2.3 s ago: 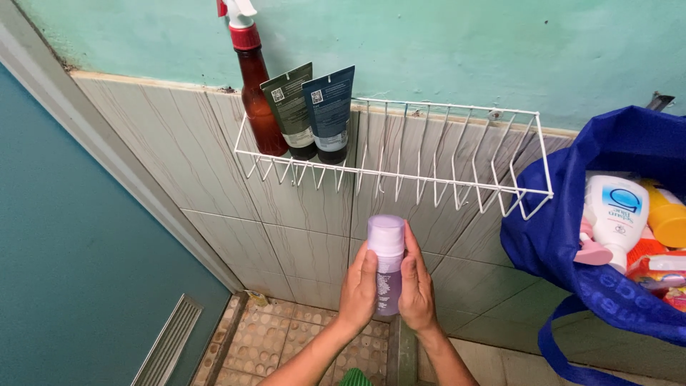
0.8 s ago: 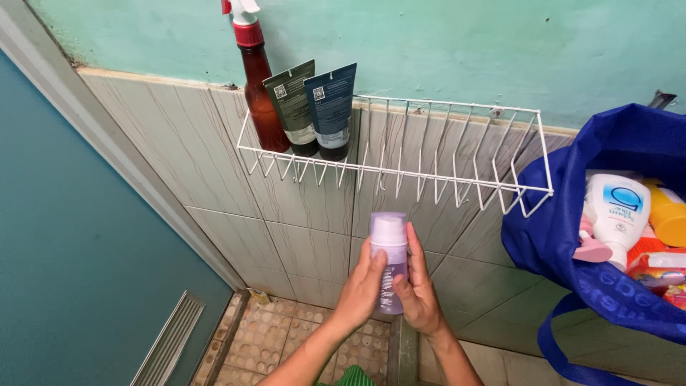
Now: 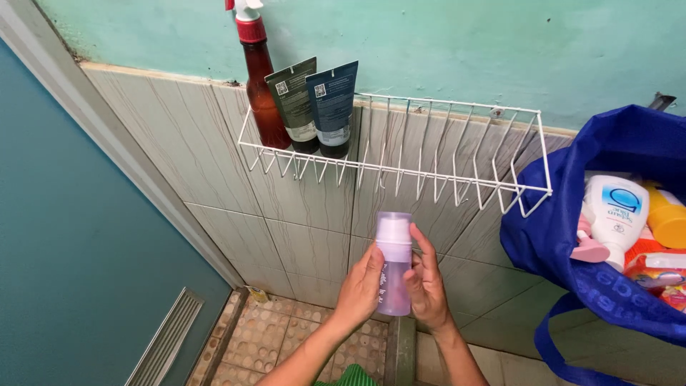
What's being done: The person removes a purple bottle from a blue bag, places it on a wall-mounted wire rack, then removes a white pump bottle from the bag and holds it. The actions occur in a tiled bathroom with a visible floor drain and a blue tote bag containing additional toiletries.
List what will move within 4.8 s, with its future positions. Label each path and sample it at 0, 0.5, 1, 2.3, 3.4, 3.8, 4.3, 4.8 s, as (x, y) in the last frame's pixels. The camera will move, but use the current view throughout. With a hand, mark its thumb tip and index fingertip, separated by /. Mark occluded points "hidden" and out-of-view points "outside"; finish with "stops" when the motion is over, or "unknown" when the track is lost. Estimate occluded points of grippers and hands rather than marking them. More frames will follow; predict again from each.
purple cylindrical bottle: (393, 264) (395, 261) (398, 262) (392, 269) (382, 255) (382, 242) (379, 195) (381, 117)
left hand: (377, 251)/(398, 238) (375, 249)/(380, 225) (379, 255)/(382, 225) (386, 263)/(383, 244) (374, 252)/(369, 226) (376, 248)/(364, 208) (372, 204)/(355, 161) (369, 128)/(353, 78)
right hand: (409, 275)/(412, 229) (395, 266)/(418, 218) (426, 247)/(398, 224) (409, 252)/(407, 222) (389, 254)/(402, 212) (386, 246)/(402, 201) (380, 202)/(411, 144) (380, 122)/(425, 59)

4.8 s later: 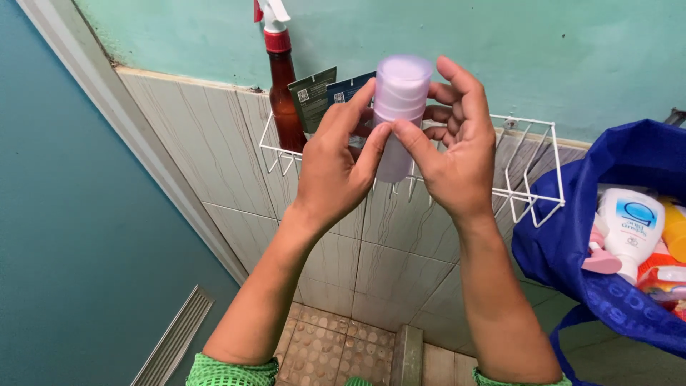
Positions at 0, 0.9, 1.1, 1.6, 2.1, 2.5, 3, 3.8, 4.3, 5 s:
purple cylindrical bottle: (399, 119) (389, 114) (388, 119) (386, 125) (384, 129) (383, 130) (381, 129) (393, 131) stops
left hand: (387, 129)/(374, 82) (380, 121)/(368, 80) (378, 125)/(366, 87) (379, 128)/(370, 94) (375, 132)/(368, 99) (372, 134)/(364, 100) (369, 125)/(362, 115) (427, 151)/(429, 140) (496, 193)/(498, 178) (563, 242)/(565, 225)
right hand: (398, 124)/(443, 66) (389, 117)/(421, 66) (387, 121)/(414, 70) (386, 129)/(407, 70) (384, 133)/(399, 83) (384, 134)/(403, 77) (381, 135)/(410, 77) (446, 159)/(455, 127) (507, 206)/(516, 179) (615, 265)/(624, 240)

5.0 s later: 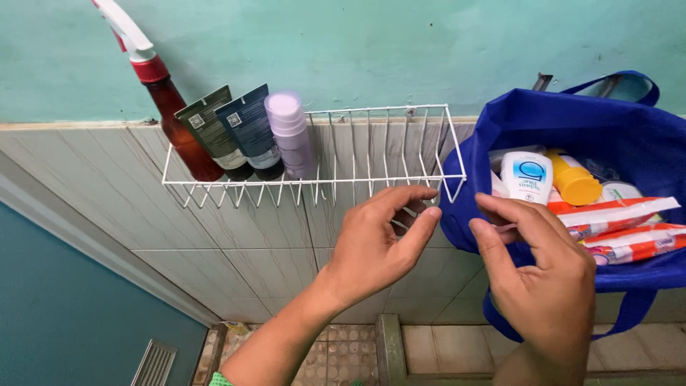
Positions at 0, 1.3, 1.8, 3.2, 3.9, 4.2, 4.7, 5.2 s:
white bottle with pink pump: (499, 199) (496, 210) (509, 207) (387, 258) (361, 292) (365, 298) (375, 304) (372, 310)
left hand: (434, 212)/(438, 195) (480, 224)/(503, 201) (513, 241)/(508, 196) (383, 237)/(392, 230) (341, 269)/(353, 247) (346, 268)/(341, 246) (356, 288)/(367, 278) (361, 294)/(361, 284)
right hand: (479, 221)/(482, 198) (502, 229)/(504, 209) (531, 213)/(548, 193) (382, 286)/(409, 229) (369, 274)/(356, 250) (367, 276)/(356, 270) (375, 269)/(364, 268) (377, 273)/(363, 261)

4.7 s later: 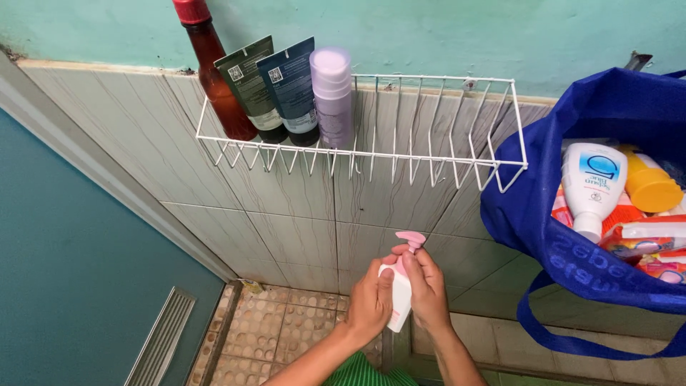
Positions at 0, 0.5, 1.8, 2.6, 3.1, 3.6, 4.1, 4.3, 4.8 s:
white bottle with pink pump: (400, 289) (395, 295) (381, 296) (378, 291) (382, 285) (388, 273) (386, 272) stops
left hand: (386, 272)/(396, 262) (389, 278)/(389, 268) (381, 273)/(385, 274) (374, 263)/(378, 253) (364, 259)/(380, 258) (377, 259)/(382, 250) (388, 265)/(380, 248) (406, 282)/(381, 242) (371, 258)/(384, 253)
right hand: (406, 255)/(394, 253) (409, 259)/(394, 245) (407, 242)/(376, 231) (383, 253)/(366, 239) (383, 259)/(372, 231) (407, 239)/(376, 237) (399, 249)/(376, 242) (406, 244)/(376, 243) (402, 245)/(369, 237)

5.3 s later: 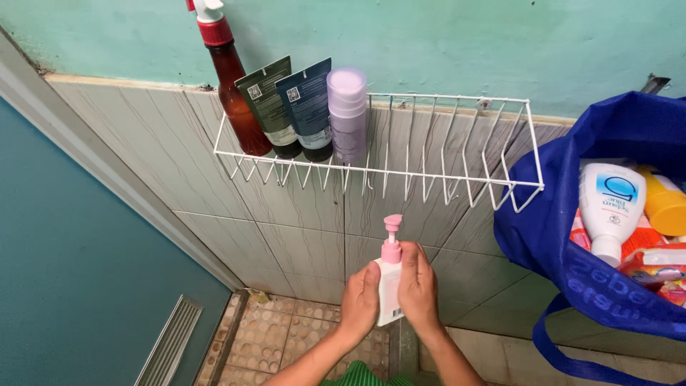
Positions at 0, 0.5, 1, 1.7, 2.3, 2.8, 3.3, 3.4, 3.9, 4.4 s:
white bottle with pink pump: (389, 284) (384, 280) (388, 275) (388, 277) (387, 274) (383, 272) (385, 271) (380, 266) (380, 272) (379, 273)
left hand: (374, 267)/(381, 291) (366, 257)/(377, 278) (370, 258)/(386, 258) (375, 258)/(388, 261) (374, 254)/(386, 261) (360, 250)/(378, 257) (362, 250)/(382, 254) (356, 246)/(377, 251) (366, 257)/(373, 236) (363, 258)/(366, 236)
right hand: (411, 249)/(393, 254) (394, 254)/(382, 254) (397, 251)/(385, 253) (400, 250)/(388, 253) (399, 246)/(379, 246) (392, 260)/(384, 251) (417, 248)/(384, 244) (384, 262)/(384, 232) (388, 260)/(391, 244) (390, 278)/(390, 241)

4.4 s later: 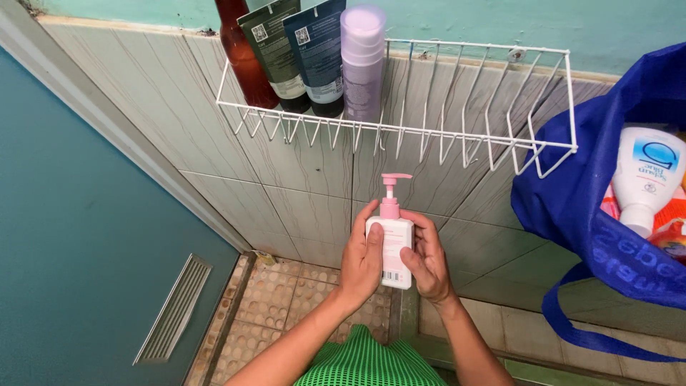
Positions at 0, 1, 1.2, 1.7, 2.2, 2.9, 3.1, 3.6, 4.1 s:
left hand: (377, 229)/(380, 206) (378, 231)/(388, 205) (378, 224)/(394, 211) (393, 241)/(391, 213) (377, 233)/(393, 213) (378, 234)/(391, 211) (400, 260)/(383, 213) (380, 238)/(384, 209) (401, 265)/(382, 210)
right hand: (404, 250)/(405, 212) (423, 234)/(418, 213) (421, 237)/(416, 216) (421, 236)/(416, 217) (420, 236)/(415, 218) (429, 231)/(411, 217) (437, 230)/(412, 216) (427, 233)/(413, 213) (422, 232)/(414, 218)

